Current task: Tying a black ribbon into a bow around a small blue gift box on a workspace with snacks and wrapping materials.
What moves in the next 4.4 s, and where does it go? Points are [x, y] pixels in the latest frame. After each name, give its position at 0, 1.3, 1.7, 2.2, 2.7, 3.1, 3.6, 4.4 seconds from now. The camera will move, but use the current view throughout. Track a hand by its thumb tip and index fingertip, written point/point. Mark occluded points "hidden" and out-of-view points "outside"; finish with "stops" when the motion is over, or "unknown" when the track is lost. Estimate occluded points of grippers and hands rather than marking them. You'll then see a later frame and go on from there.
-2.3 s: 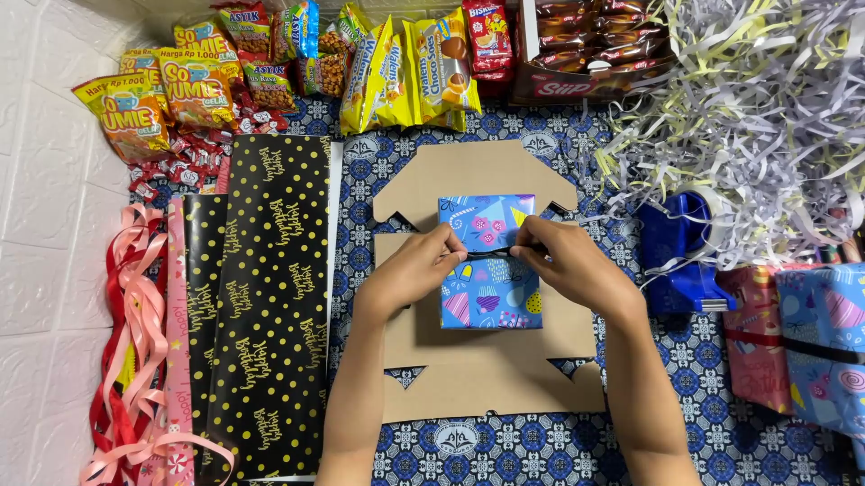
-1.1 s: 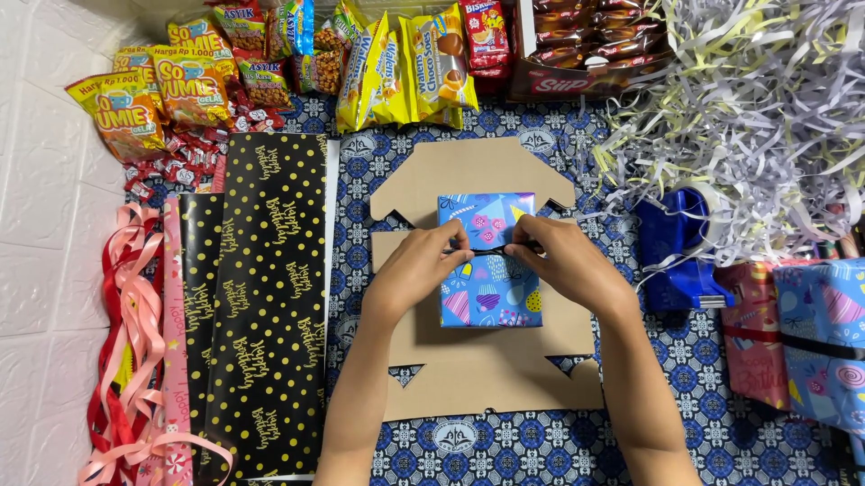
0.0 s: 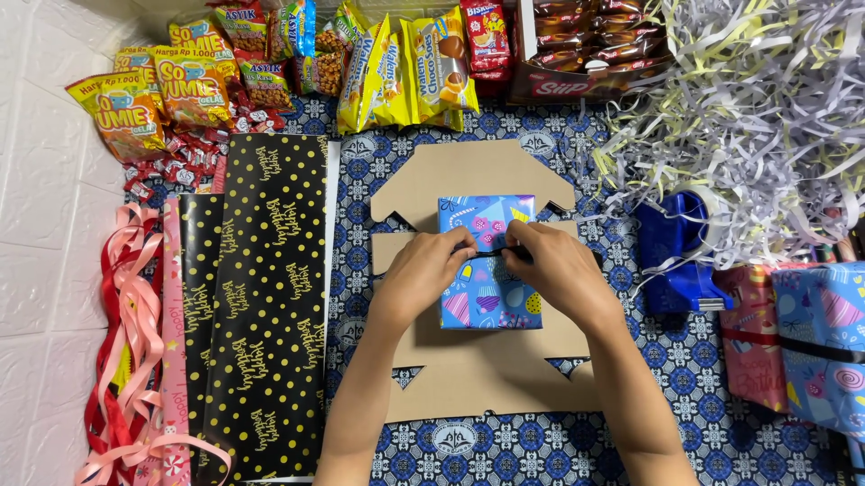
right hand: [509, 256]/[512, 251] [516, 254]/[521, 257] [523, 256]/[518, 255] [512, 256]/[505, 257] [498, 261]/[490, 256] [493, 260]/[487, 255] [490, 262]/[484, 255] [491, 260]/[485, 241]

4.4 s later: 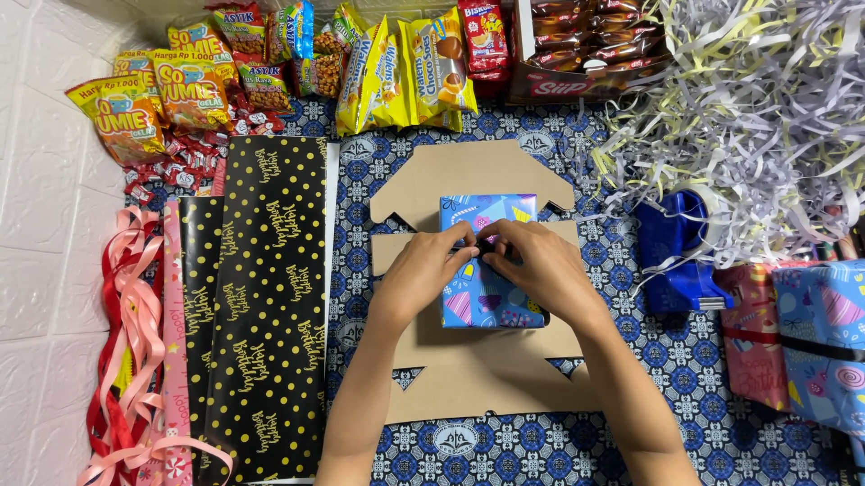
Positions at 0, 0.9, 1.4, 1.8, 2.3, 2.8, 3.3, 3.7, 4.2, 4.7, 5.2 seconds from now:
left hand: [473, 252]/[471, 255] [469, 246]/[469, 244] [463, 244]/[467, 252] [478, 248]/[487, 244] [476, 237]/[488, 231] [476, 233]/[483, 228] [467, 232]/[470, 211] [468, 229]/[485, 234] [475, 246]/[485, 230] [476, 238]/[482, 228] [474, 235]/[482, 228]

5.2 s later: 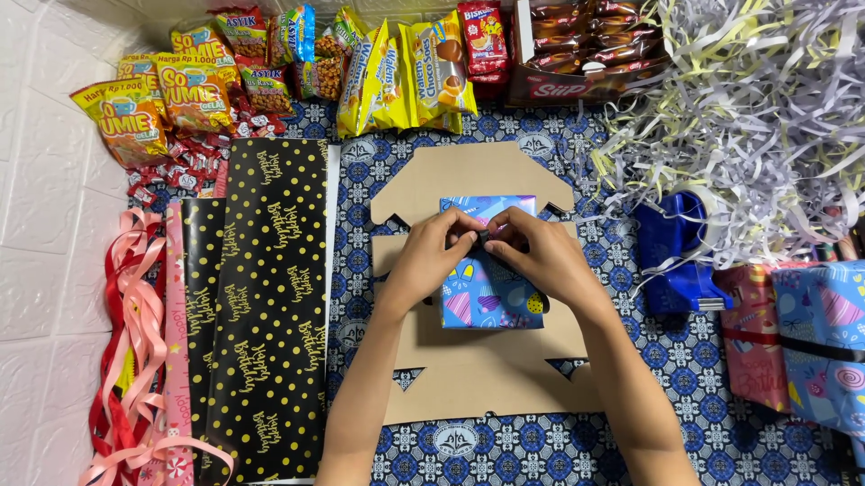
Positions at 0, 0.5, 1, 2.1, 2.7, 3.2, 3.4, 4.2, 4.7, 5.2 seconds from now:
left hand: [473, 236]/[482, 229] [488, 255]/[483, 231] [478, 244]/[477, 235] [486, 254]/[476, 256] [485, 251]/[479, 249] [484, 248]/[483, 244] [483, 255]/[480, 227] [479, 264]/[476, 254] [483, 251]/[481, 251] [470, 274]/[468, 273]
right hand: [488, 246]/[490, 232] [494, 245]/[491, 242] stops

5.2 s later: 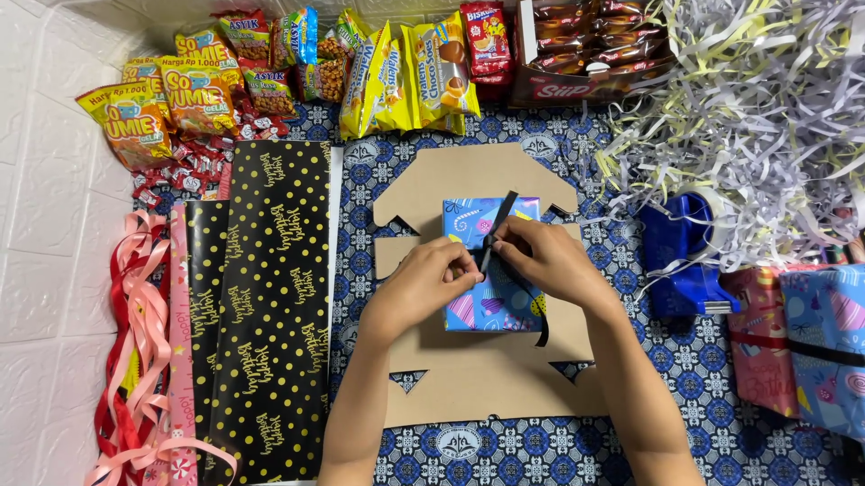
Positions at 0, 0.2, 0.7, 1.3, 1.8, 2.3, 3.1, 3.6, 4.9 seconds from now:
left hand: [473, 276]/[470, 276] [479, 272]/[477, 271] [476, 265]/[473, 266] [471, 267]/[473, 270] [483, 243]/[487, 238] [483, 246]/[480, 244] [484, 251]/[478, 250] [478, 248]/[480, 241] [474, 243]/[473, 243]

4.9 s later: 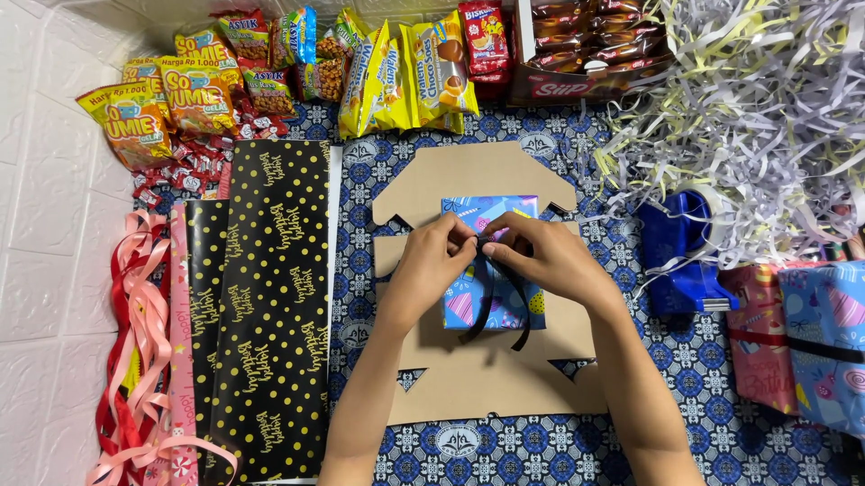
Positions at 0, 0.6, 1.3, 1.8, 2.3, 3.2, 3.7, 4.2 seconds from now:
black ribbon: [482, 251] [484, 250] [484, 250] [486, 250] [489, 253] [494, 241] stops
left hand: [473, 241]/[472, 241] [465, 241]/[466, 240] [469, 243]/[470, 238] [489, 247]/[485, 232] [484, 242]/[481, 235] stops
right hand: [487, 246]/[486, 237] [495, 241]/[497, 244] [497, 238]/[499, 243] [495, 239]/[497, 242] [494, 270]/[500, 253] [505, 219]/[503, 215] [502, 245]/[491, 231] [495, 237]/[494, 231]

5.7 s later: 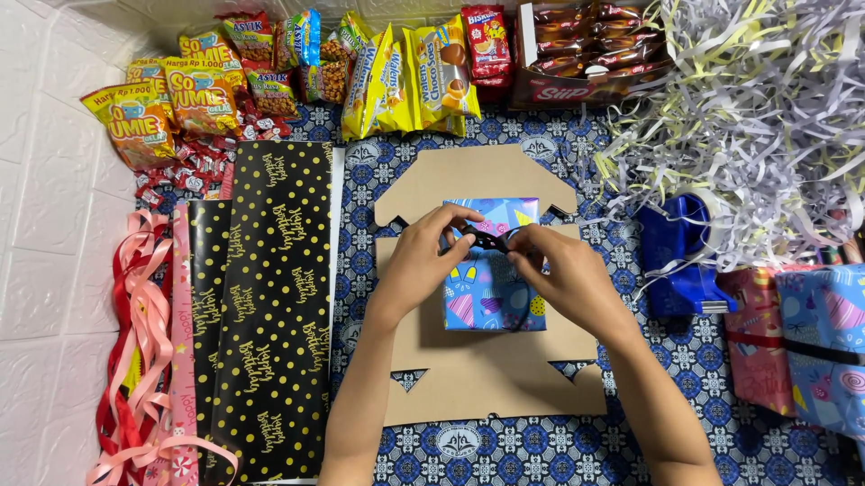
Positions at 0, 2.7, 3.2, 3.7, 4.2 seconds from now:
black ribbon: [489, 242] [488, 275] [492, 277] [500, 257] [557, 264]
left hand: [471, 237]/[480, 216] outside/[265, 463] [481, 332]/[482, 310] [446, 297]/[442, 294] [410, 260]/[430, 255]
right hand: [514, 258]/[512, 249] [545, 266]/[520, 252] [514, 281]/[500, 268] [578, 240]/[576, 221] [666, 211]/[660, 182]

